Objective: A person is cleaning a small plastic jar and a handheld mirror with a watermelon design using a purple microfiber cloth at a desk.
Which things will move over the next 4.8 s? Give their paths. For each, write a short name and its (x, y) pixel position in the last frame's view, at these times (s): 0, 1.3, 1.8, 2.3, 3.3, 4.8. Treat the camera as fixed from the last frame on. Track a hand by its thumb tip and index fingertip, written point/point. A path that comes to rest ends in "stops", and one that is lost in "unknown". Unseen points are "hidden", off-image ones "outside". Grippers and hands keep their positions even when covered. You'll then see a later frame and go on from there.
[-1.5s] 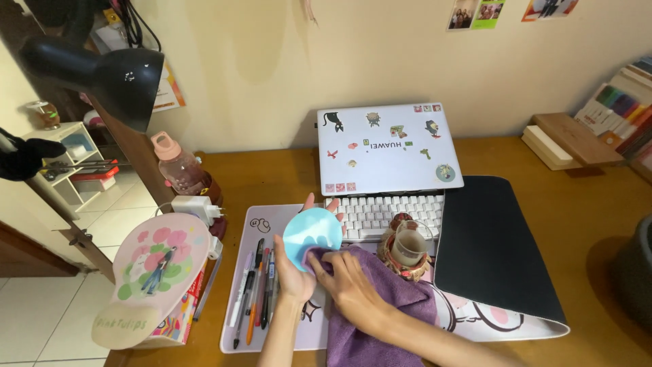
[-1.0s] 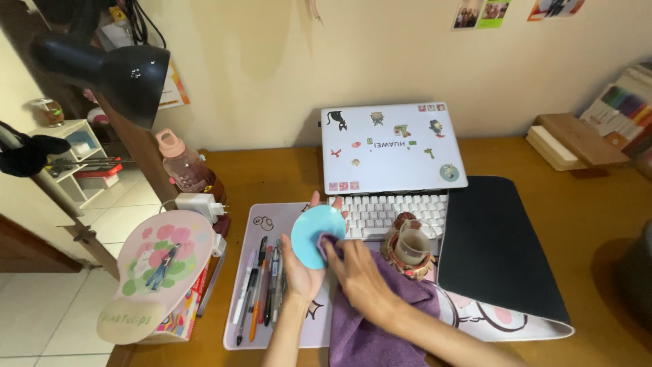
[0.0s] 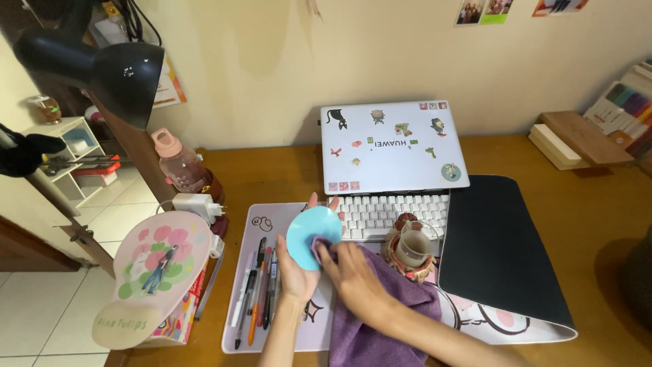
watermelon hand mirror with blue back: (314, 238) (311, 242) (329, 228) (315, 229) (311, 234) (310, 233)
left hand: (280, 235)/(314, 195) (270, 229)/(316, 195) (277, 243)/(320, 222) (261, 230)/(318, 195) (250, 231)/(311, 195) (262, 220)/(314, 197)
right hand: (331, 270)/(320, 243) (326, 249)/(308, 231) (324, 269)/(304, 240) (324, 278)/(296, 260) (331, 254)/(306, 243) (348, 245)/(317, 224)

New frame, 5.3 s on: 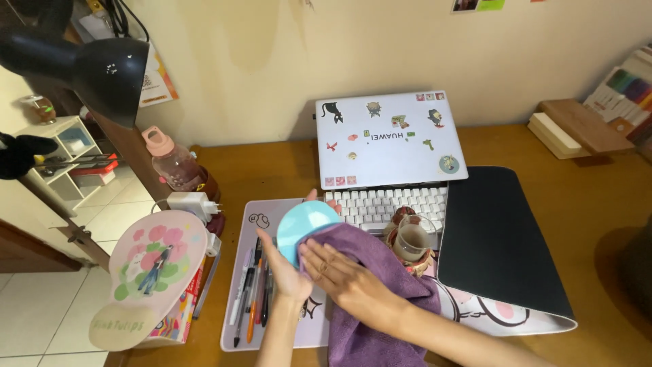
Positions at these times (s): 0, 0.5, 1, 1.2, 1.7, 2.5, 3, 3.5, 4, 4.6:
watermelon hand mirror with blue back: (307, 230) (296, 231) (283, 231) (286, 233) (295, 199) (301, 187) (354, 204) (336, 200) (326, 192) (306, 195)
purple microfiber cloth: (379, 298) (380, 302) (380, 319) (380, 321) (380, 319) (376, 305) (382, 311) (385, 296) (387, 288) (380, 303)
left hand: (253, 228)/(313, 194) (259, 225)/(300, 194) (247, 229)/(278, 192) (245, 229)/(280, 194) (275, 240)/(289, 199) (307, 222)/(317, 207) (345, 246)/(355, 240) (334, 240)/(343, 245) (327, 231)/(346, 237) (322, 229)/(332, 205)
right hand: (327, 277)/(300, 260) (331, 274)/(299, 257) (317, 262)/(313, 267) (321, 273)/(325, 277) (338, 253)/(327, 266) (362, 226)/(354, 226) (351, 236)/(343, 225) (367, 209)/(365, 205) (380, 194)/(381, 188) (338, 260)/(341, 248)

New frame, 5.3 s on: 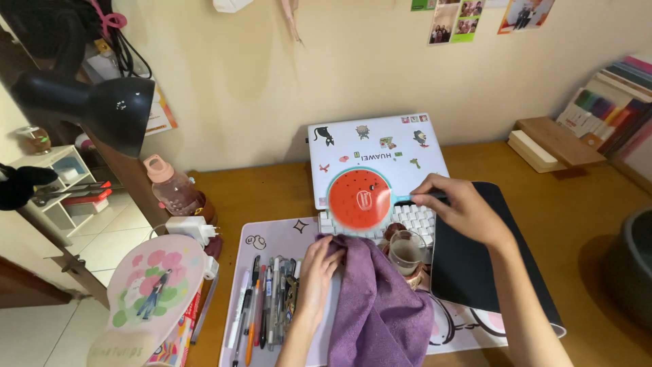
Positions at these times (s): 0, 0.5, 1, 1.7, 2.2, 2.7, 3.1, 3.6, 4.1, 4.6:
watermelon hand mirror with blue back: (360, 199) (357, 206) (361, 190) (405, 182) (406, 180) (369, 219) (354, 221) (357, 217) (360, 214) (378, 165)
purple microfiber cloth: (377, 304) (378, 309) (380, 308) (381, 310) (382, 310) (384, 320) (385, 324) (382, 324) (383, 326) (384, 319)
left hand: (326, 245)/(331, 236) (343, 254)/(332, 239) (357, 263)/(353, 247) (371, 275)/(365, 258) (374, 274)/(367, 258) (382, 277)/(373, 244) (389, 274)/(375, 258) (388, 274)/(377, 259) (388, 275)/(373, 256) (388, 277)/(376, 249)
right hand: (416, 200)/(415, 201) (410, 203)/(408, 202) (414, 192)/(405, 190) (409, 227)/(407, 226) (421, 214)/(411, 213) (400, 218)/(397, 222) (342, 244)/(354, 225) (353, 224)/(347, 231) (355, 221)/(352, 233) (404, 181)/(406, 179)

